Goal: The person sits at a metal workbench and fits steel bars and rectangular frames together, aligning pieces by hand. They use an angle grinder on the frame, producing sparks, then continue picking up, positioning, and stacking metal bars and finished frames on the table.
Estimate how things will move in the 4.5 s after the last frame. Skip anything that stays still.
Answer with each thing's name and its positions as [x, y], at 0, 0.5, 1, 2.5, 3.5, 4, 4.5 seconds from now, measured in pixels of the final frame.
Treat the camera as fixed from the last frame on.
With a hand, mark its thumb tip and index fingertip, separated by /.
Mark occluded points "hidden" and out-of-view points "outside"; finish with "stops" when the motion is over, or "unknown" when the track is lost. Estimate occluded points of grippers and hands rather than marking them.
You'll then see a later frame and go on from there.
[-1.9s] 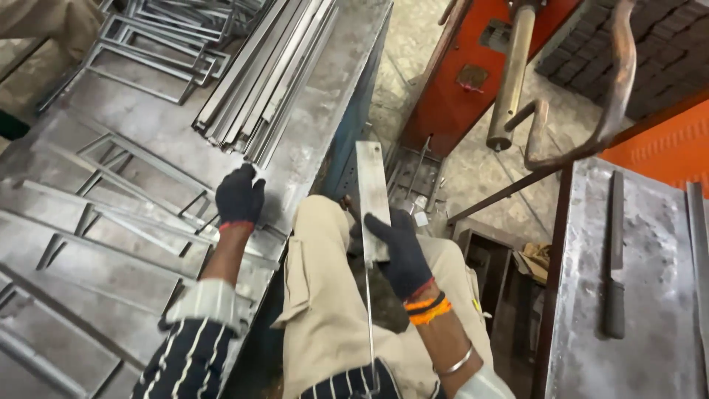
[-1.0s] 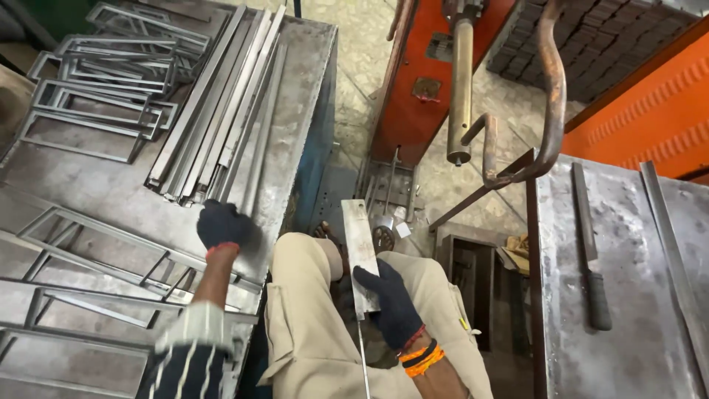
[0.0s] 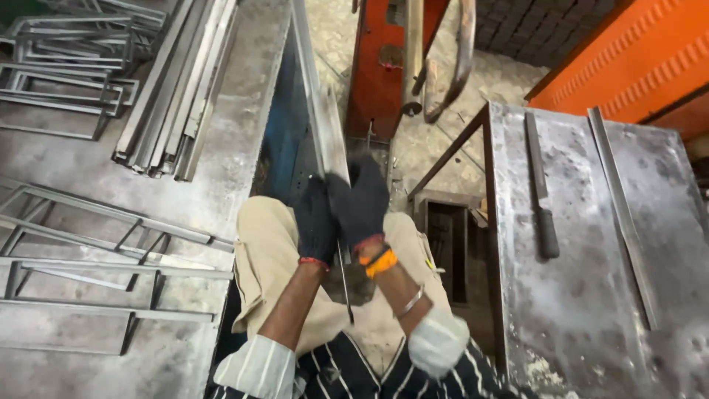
flat metal gauge plate with thin rod: [333, 139] [343, 107] [314, 150] [310, 176] hidden hidden hidden
long steel angle bar: [314, 111] [340, 160] [311, 178] [306, 191] [340, 173] [355, 179] [382, 173]
rectangular steel frame with side rail: [78, 216] [78, 216] [78, 216] [78, 195] [309, 152] [324, 155] [360, 155]
left hand: [315, 180]/[328, 198] [326, 207]/[339, 216] [300, 138]/[309, 134] [109, 193]/[110, 190] [279, 96]/[259, 57] [283, 101]/[287, 102] [337, 150]/[323, 117]
right hand: [329, 174]/[346, 163] [340, 143]/[359, 134] [322, 191]/[332, 178] [349, 212]/[328, 242] [365, 218]/[341, 219] [371, 215]/[359, 194] [403, 220]/[381, 204]

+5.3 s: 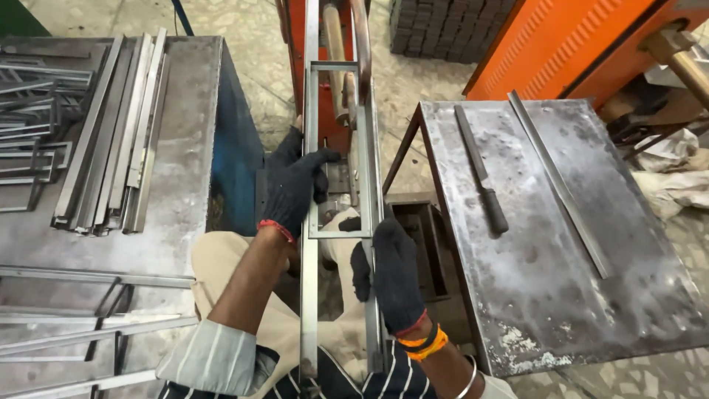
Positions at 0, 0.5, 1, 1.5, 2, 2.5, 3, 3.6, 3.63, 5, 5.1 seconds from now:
flat metal gauge plate with thin rod: hidden hidden hidden hidden hidden hidden hidden [241, 273] [241, 286] [260, 225] [260, 223]
long steel angle bar: [373, 183] [375, 183] [373, 131] [370, 93] [372, 114] [361, 195] [351, 184] [172, 233] [165, 241] hidden hidden
rectangular steel frame with side rail: [339, 150] [344, 164] [345, 104] [341, 61] [345, 87] [331, 170] [321, 169] [139, 234] [126, 249] hidden hidden
long steel angle bar: hidden hidden hidden hidden hidden hidden hidden hidden hidden [164, 155] [176, 144]
left hand: [328, 153]/[328, 134] [329, 171]/[314, 132] [327, 145]/[330, 130] [327, 92]/[332, 91] [328, 124]/[332, 113] [311, 217]/[314, 194] [305, 215]/[306, 190] [165, 268]/[155, 256] [149, 281]/[140, 270] [200, 218]/[175, 222] [209, 222]/[191, 227]
right hand: [388, 221]/[353, 234] [390, 250]/[360, 257] [384, 178]/[376, 161] [380, 123]/[377, 143] [388, 153]/[374, 144] [356, 253]/[348, 237] [346, 240]/[339, 238] [271, 292]/[266, 288] [266, 295]/[268, 299] [265, 247]/[263, 239] [266, 247]/[263, 236]

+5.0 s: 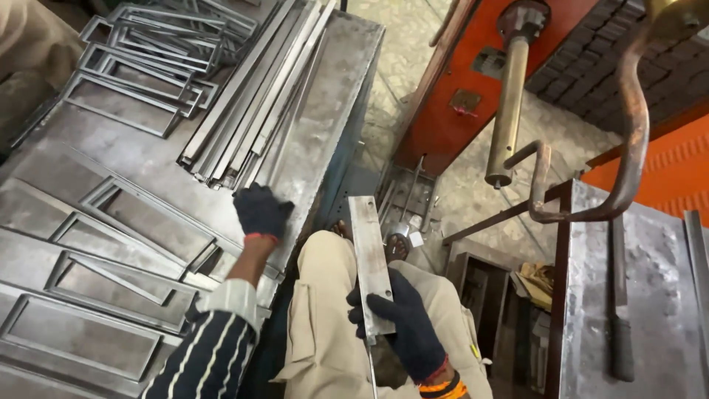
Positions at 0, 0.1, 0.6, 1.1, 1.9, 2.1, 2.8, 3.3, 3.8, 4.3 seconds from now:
flat metal gauge plate with thin rod: [371, 264] [371, 262] [374, 267] [382, 273] [442, 200] [432, 213] [349, 251] [341, 267] [362, 256] [388, 250]
long steel angle bar: [288, 133] [302, 125] [309, 122] [297, 203] [420, 167] [417, 221] [340, 268] [341, 291] [358, 283] [379, 268]
rectangular steel frame with side rail: [120, 292] [120, 292] [120, 292] [120, 292] [120, 292] [120, 292] [120, 292] [133, 299] [121, 273] [338, 195]
left hand: [292, 205]/[269, 200] [298, 211]/[279, 209] [300, 205]/[298, 199] [297, 236]/[309, 249] [397, 297]/[403, 297] [373, 249]/[387, 256] [321, 208]/[343, 225] [185, 285]/[185, 265] [142, 241]/[146, 242] [305, 150]/[301, 129]
right hand: [372, 295]/[365, 277] [371, 293]/[366, 274] [372, 298]/[367, 276] [384, 309]/[376, 280] [429, 237]/[449, 222] [423, 255]/[441, 237] [375, 309]/[340, 333] [380, 309]/[350, 341] [396, 304]/[363, 333] [406, 320]/[369, 329]

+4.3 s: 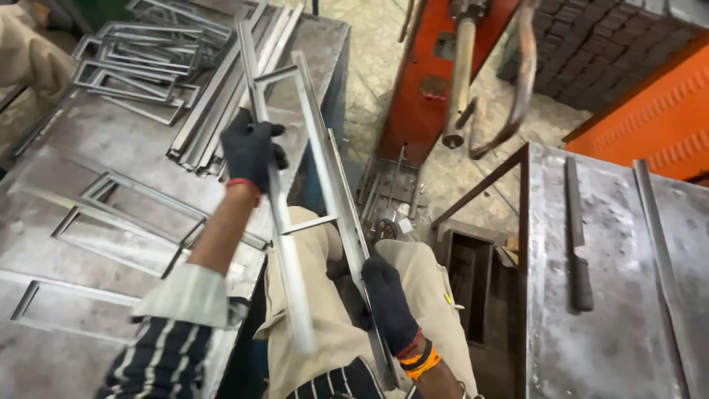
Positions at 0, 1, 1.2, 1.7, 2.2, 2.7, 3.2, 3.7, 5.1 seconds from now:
flat metal gauge plate with thin rod: [348, 199] hidden hidden hidden hidden hidden hidden hidden [298, 264]
long steel angle bar: [341, 216] [475, 224] [477, 211] [475, 212] [483, 175] [493, 123] [489, 150] [466, 247] [95, 319]
rectangular steel frame with side rail: [294, 150] [471, 200] [474, 180] [474, 182] [488, 134] [489, 87] [481, 117] [463, 220] [56, 344]
left hand: [269, 124]/[264, 107] [423, 196]/[416, 150] [426, 181]/[423, 137] [425, 195]/[424, 149] [435, 165]/[439, 160] [445, 120]/[447, 115] [443, 145]/[446, 136] [409, 247]/[411, 209] [67, 362]/[75, 364]
right hand: [368, 256]/[339, 271] [463, 294]/[432, 313] [475, 266]/[441, 294] [463, 281]/[437, 298] [481, 218]/[455, 215] [486, 163]/[472, 182] [472, 211]/[475, 187] [441, 312]/[435, 285] [307, 277]/[297, 280]

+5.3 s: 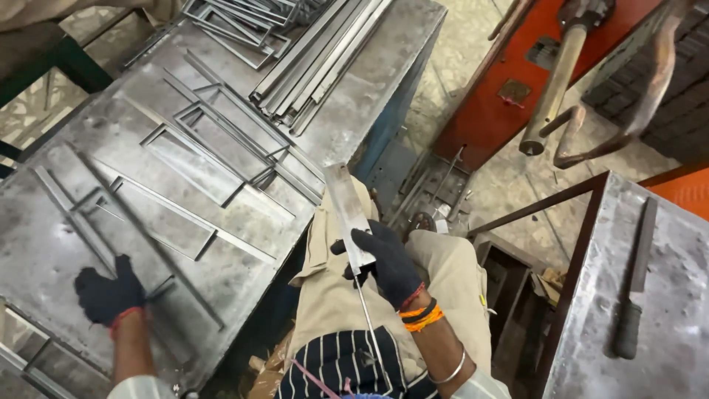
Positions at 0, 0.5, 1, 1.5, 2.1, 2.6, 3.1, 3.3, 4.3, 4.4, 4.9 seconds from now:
flat metal gauge plate with thin rod: [349, 216] [365, 214] [370, 197] [395, 195] [392, 192] [398, 192] [399, 195] [401, 199] stops
long steel angle bar: [144, 235] [113, 232] [113, 232] hidden hidden hidden hidden hidden hidden hidden hidden
rectangular steel frame with side rail: [122, 244] [102, 257] [102, 257] hidden hidden hidden hidden hidden hidden hidden hidden
rectangular steel frame with side rail: [157, 219] [163, 208] [174, 171] stops
long steel angle bar: hidden hidden hidden hidden [368, 37] [367, 28] [362, 48] stops
left hand: [121, 256]/[88, 271] [221, 207]/[193, 202] [274, 141]/[263, 126] [322, 117]/[305, 79] [326, 117]/[319, 86] [341, 120]/[326, 98] [318, 113]/[311, 91] [317, 119]/[309, 101] [326, 101]/[326, 83] [331, 104]/[323, 92] [320, 111]/[318, 109]
right hand: [357, 231]/[344, 229] [370, 231]/[358, 229] [372, 221]/[364, 212] [393, 217]/[388, 208] [389, 215]/[382, 205] [394, 214]/[388, 204] [396, 216]/[389, 206] [398, 220]/[395, 208] stops

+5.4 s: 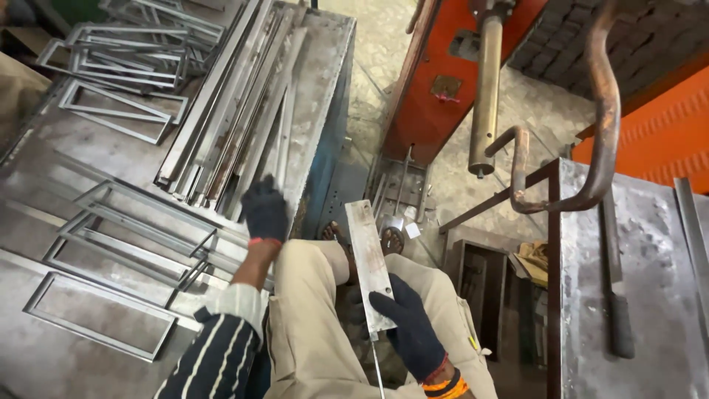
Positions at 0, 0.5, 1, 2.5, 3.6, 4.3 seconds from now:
flat metal gauge plate with thin rod: [370, 266] [372, 267] [373, 265] [375, 273] [415, 177] [275, 271]
long steel angle bar: [284, 133] [283, 138] [287, 122] [282, 146] [389, 147] [276, 280]
left hand: [272, 195]/[270, 187] [269, 201]/[265, 195] [265, 202]/[258, 184] [263, 211]/[255, 196] [382, 296]/[381, 279] [250, 239]/[275, 249]
right hand: [374, 295]/[364, 280] [375, 297]/[366, 279] [377, 295]/[369, 275] [379, 307]/[367, 290] [402, 222]/[424, 208] [326, 315]/[300, 343]

